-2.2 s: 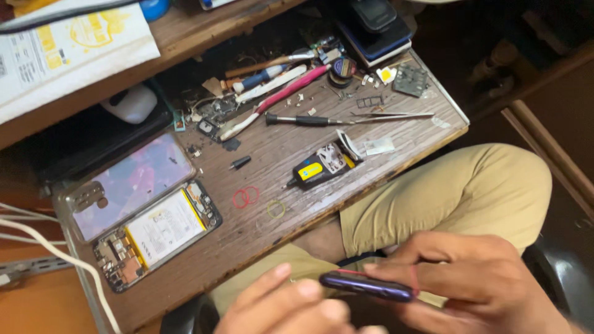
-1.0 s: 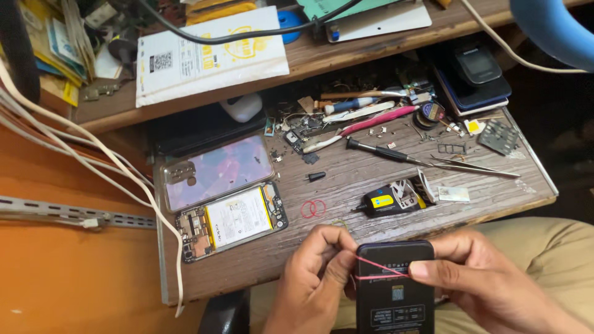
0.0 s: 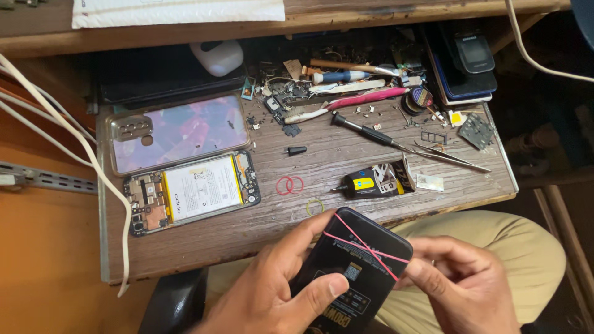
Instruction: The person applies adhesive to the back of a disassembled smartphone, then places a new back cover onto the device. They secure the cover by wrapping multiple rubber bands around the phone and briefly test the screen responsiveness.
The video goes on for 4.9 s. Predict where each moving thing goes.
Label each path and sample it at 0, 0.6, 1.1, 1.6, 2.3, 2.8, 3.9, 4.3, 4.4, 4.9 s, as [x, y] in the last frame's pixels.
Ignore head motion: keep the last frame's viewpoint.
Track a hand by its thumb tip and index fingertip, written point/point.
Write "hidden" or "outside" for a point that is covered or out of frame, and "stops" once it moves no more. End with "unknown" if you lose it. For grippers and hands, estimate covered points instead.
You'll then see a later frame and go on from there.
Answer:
black smartphone with gold-printed screen film: [348, 283] [375, 271] [370, 264] [368, 256] [372, 257] [391, 293] [247, 240] [210, 233] [214, 240] [209, 251]
pink-red rubber band: [369, 250] [442, 246] [431, 238] [428, 235] [428, 231] [409, 275] [274, 298] [217, 307] [220, 312] [222, 317]
pink-red rubber band: [290, 186] [290, 186] [290, 186] [290, 186] [290, 186] [290, 186] [290, 186] [295, 198] [296, 201] [304, 221]
left hand: [342, 284]/[341, 220] [341, 292]/[338, 234] [332, 272]/[330, 243] [330, 268]/[307, 201] [333, 265]/[326, 231] [356, 332]/[355, 241] [239, 270]/[262, 246] [213, 244]/[220, 220] [219, 245]/[226, 221] [212, 254]/[218, 230]
right hand: [409, 271]/[401, 246] [415, 278]/[421, 235] [409, 273]/[412, 238] [405, 271]/[410, 235] [407, 272]/[414, 234] [408, 291]/[416, 239] [326, 203]/[325, 186] [296, 180]/[313, 180] [301, 182]/[312, 182] [293, 190]/[303, 186]

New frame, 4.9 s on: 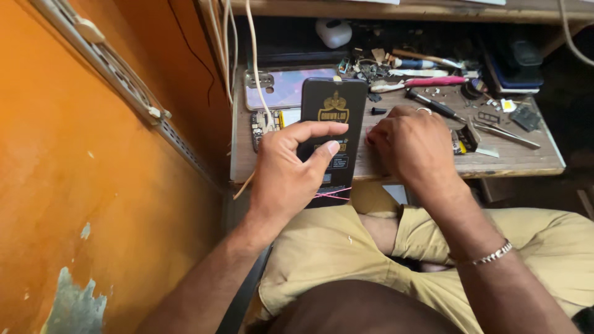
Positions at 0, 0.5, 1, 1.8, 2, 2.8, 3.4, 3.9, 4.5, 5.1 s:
black smartphone with gold-printed screen film: [331, 142] [354, 154] [375, 180] [405, 227] [392, 227] [393, 232] [400, 246] [397, 247] [403, 248] [416, 332]
pink-red rubber band: [332, 194] [350, 212] [350, 242] hidden hidden hidden hidden hidden hidden [330, 311]
pink-red rubber band: [387, 149] [397, 163] [405, 206] hidden hidden hidden [453, 228] [441, 225] [426, 221] [491, 292]
black SIM card tray: [488, 118] [488, 118] [488, 118] [488, 118] [488, 118] [512, 101] hidden hidden hidden [447, 297]
left hand: [334, 144]/[342, 126] [360, 167]/[366, 152] [382, 192]/[383, 182] [381, 247]/[402, 248] [370, 247]/[394, 245] [370, 255]/[368, 251] [371, 265]/[368, 264] [368, 265]/[365, 263] [367, 262]/[370, 261] outside
right hand: [372, 137]/[379, 137] [399, 163]/[404, 160] [436, 216]/[428, 226] [538, 113]/[552, 85] [502, 112]/[505, 95] [527, 110]/[534, 108] [441, 254]/[439, 241] [431, 264]/[428, 249] [426, 255]/[425, 239] [462, 309]/[459, 280]

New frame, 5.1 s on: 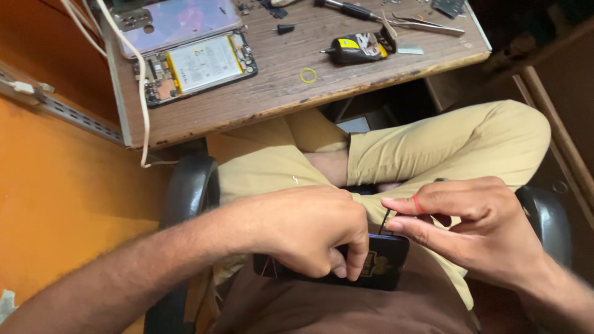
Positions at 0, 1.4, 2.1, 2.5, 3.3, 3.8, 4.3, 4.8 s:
black smartphone with gold-printed screen film: [357, 262] [372, 265] [381, 267] [382, 266] [379, 269] [377, 267] [396, 238] [326, 164]
pink-red rubber band: [270, 266] hidden hidden hidden hidden hidden hidden [279, 212]
pink-red rubber band: [417, 204] [432, 203] [407, 215] [400, 223] [414, 234] [469, 206] [399, 241] [377, 177]
black SIM card tray: [384, 220] [391, 211] [399, 237] [399, 244] hidden hidden hidden hidden
left hand: [336, 273]/[351, 276] [327, 272]/[344, 279] [331, 279]/[345, 279] [332, 278]/[345, 278] [330, 281]/[341, 280] [324, 280]/[342, 281] [343, 260]/[366, 256] [341, 166]/[355, 155]
right hand: [396, 228]/[389, 200] [416, 229]/[410, 213] [428, 242]/[394, 233] [427, 252]/[393, 242] [410, 270]/[385, 239] [459, 229]/[428, 182] [382, 297]/[382, 220] [394, 249]/[406, 250]

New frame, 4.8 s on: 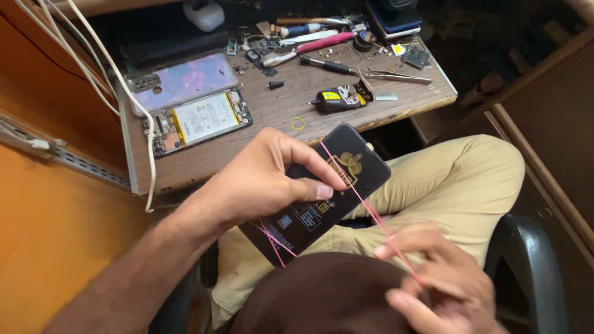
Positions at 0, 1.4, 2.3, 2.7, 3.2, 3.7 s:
black smartphone with gold-printed screen film: [316, 195] [393, 229] [426, 268] [404, 237] [369, 219] [353, 215]
pink-red rubber band: [275, 241] [368, 271] [396, 289] [409, 298] [359, 281] [327, 275]
pink-red rubber band: [364, 204] [387, 213] [393, 200] [396, 193] [367, 164] [375, 170]
left hand: [330, 196]/[341, 185] [393, 238]/[405, 236] [408, 242]/[433, 225] [362, 183]/[363, 179] [346, 169]/[356, 150] [361, 215]/[361, 154]
right hand: [386, 272]/[398, 272] [414, 229]/[401, 210] [419, 251]/[413, 239] [423, 186]/[401, 179] [396, 162]/[379, 166] [411, 195]/[407, 187]

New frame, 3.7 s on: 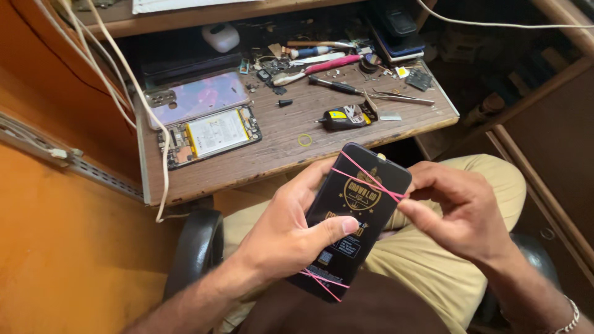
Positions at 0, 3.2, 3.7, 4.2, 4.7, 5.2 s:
black smartphone with gold-printed screen film: [348, 223] hidden hidden hidden [288, 129] [244, 105]
pink-red rubber band: [323, 281] hidden hidden hidden hidden [256, 146]
pink-red rubber band: [369, 180] hidden hidden hidden [298, 107] [242, 70]
pink-red rubber band: hidden hidden hidden hidden [275, 36] [313, 84]
right hand: [404, 204]/[400, 196] outside outside outside [284, 45]/[278, 34] [317, 91]/[320, 86]

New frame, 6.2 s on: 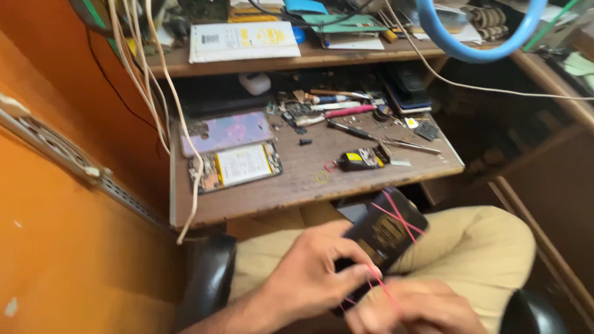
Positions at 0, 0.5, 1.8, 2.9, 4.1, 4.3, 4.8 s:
black smartphone with gold-printed screen film: [379, 243] [416, 282] [358, 229] [378, 249] [393, 285] [390, 282] [382, 261]
pink-red rubber band: [347, 303] hidden [327, 276] hidden outside outside [364, 306]
pink-red rubber band: [399, 217] [435, 270] [387, 183] hidden [394, 227] [390, 226] [401, 217]
pink-red rubber band: [382, 288] [479, 214] [383, 266] hidden [388, 278] [385, 273] [378, 250]
left hand: [367, 273]/[369, 266] [373, 309]/[407, 285] [351, 238]/[333, 201] [423, 289]/[435, 285] [364, 265]/[365, 259] [367, 263]/[366, 256] [357, 257]/[362, 244]
right hand: [400, 308]/[380, 304] [428, 310]/[446, 231] [442, 333]/[432, 309] [400, 283]/[387, 276] [414, 278]/[390, 275] [408, 273]/[385, 272] [400, 262]/[381, 254]

